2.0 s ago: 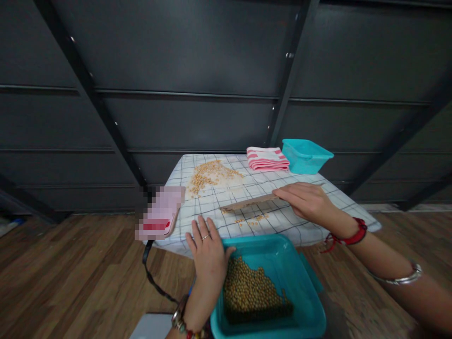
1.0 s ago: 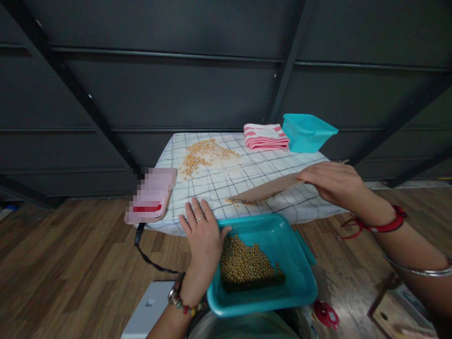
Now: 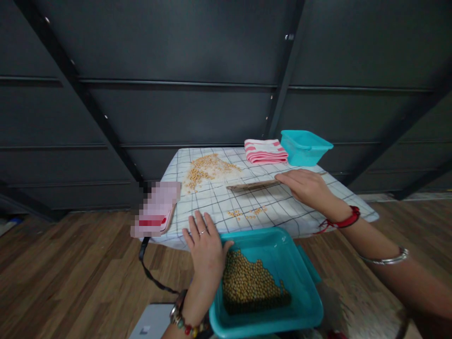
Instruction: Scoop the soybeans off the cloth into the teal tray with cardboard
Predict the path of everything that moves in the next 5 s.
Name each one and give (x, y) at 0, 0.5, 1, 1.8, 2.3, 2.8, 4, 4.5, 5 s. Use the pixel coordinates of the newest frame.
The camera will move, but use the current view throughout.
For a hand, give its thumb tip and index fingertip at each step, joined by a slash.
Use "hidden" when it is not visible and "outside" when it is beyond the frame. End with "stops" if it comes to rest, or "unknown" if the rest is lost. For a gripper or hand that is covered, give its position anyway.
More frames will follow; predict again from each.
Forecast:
brown cardboard piece: (268, 184) (267, 193) (286, 186) (287, 217) (300, 235) (303, 230) (259, 196) (247, 180) (253, 166)
right hand: (293, 179)/(276, 180) (292, 188)/(275, 191) (317, 186)/(295, 183) (315, 217)/(299, 213) (338, 240)/(313, 233) (344, 237)/(318, 222) (280, 196)/(265, 197) (258, 186)/(249, 184) (268, 165)/(253, 164)

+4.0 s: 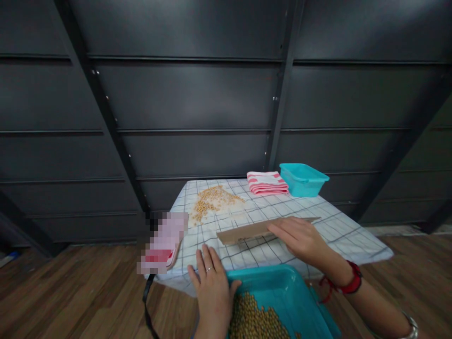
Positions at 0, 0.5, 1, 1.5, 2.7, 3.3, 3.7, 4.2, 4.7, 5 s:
brown cardboard piece: (261, 229) (250, 213) (254, 199) (239, 185) (237, 197) (237, 201) (230, 200) (231, 197) (227, 194) (231, 187)
loose yellow soybeans: (212, 200) (212, 200) (212, 200) (212, 200) (217, 203) (215, 204) (216, 209) stops
right hand: (280, 230)/(267, 230) (260, 219)/(252, 217) (269, 199)/(255, 197) (245, 184)/(238, 182) (246, 195)/(238, 195) (251, 196)/(240, 197) (240, 200)/(234, 200) (242, 194)/(235, 194) (233, 196)/(228, 197) (238, 191)/(232, 192)

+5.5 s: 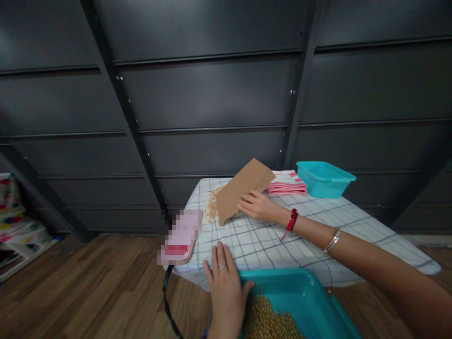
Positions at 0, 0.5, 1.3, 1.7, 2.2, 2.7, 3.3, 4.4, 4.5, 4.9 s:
brown cardboard piece: (242, 189) (232, 190) (244, 189) (259, 183) (263, 188) (259, 196) (260, 203) (266, 212) (266, 212) (270, 213)
loose yellow soybeans: (213, 206) (224, 218) (217, 203) (225, 209) (226, 208) (235, 213) (236, 215) (242, 222) (241, 223) (245, 225)
right hand: (242, 208)/(239, 206) (231, 208)/(230, 205) (245, 204)/(241, 203) (259, 198)/(253, 197) (266, 206)/(258, 205) (271, 199)/(257, 198) (277, 204)/(259, 203) (292, 213)/(272, 210) (292, 214)/(272, 212) (298, 212)/(279, 211)

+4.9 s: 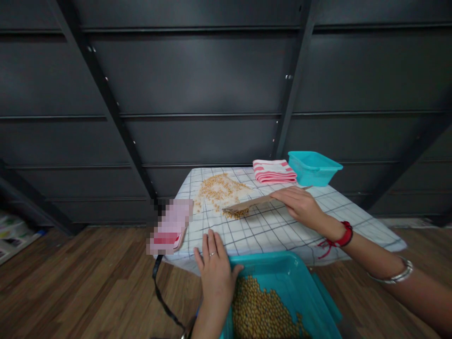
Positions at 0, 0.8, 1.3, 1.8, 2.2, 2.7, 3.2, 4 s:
brown cardboard piece: (261, 201) (269, 206) (272, 210) (272, 210) (271, 207) (270, 207) (278, 215) (286, 220)
loose yellow soybeans: (236, 213) (235, 219) (233, 220) (233, 220) (235, 220) (238, 221) (236, 227) (233, 226)
right hand: (287, 200)/(269, 198) (295, 205)/(276, 205) (303, 210)/(280, 208) (303, 210)/(280, 207) (301, 207)/(280, 205) (299, 207)/(278, 205) (310, 214)/(288, 213) (319, 220)/(299, 220)

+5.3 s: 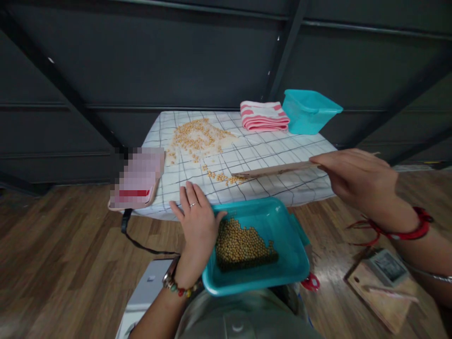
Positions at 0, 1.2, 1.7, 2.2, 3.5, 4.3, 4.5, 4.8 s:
brown cardboard piece: (297, 167) (298, 195) (302, 209) (304, 194) (254, 161) stops
loose yellow soybeans: (225, 178) (230, 217) (198, 137) stops
right hand: (328, 165)/(309, 163) (341, 196)/(315, 196) (348, 211)/(326, 208) (357, 193)/(328, 187) (283, 158)/(260, 160) (287, 158)/(263, 162) stops

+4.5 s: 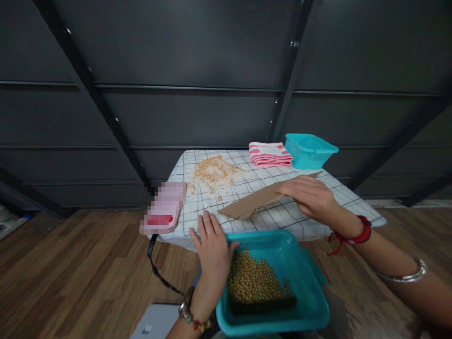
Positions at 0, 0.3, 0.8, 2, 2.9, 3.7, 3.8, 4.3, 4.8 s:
brown cardboard piece: (266, 197) (263, 197) (272, 200) (293, 210) (300, 204) (318, 220) (318, 218) (320, 219) (317, 217)
right hand: (293, 192)/(273, 194) (291, 192)/(272, 195) (299, 194)/(282, 196) (322, 204)/(305, 207) (332, 201)/(312, 200) (356, 216)/(331, 214) stops

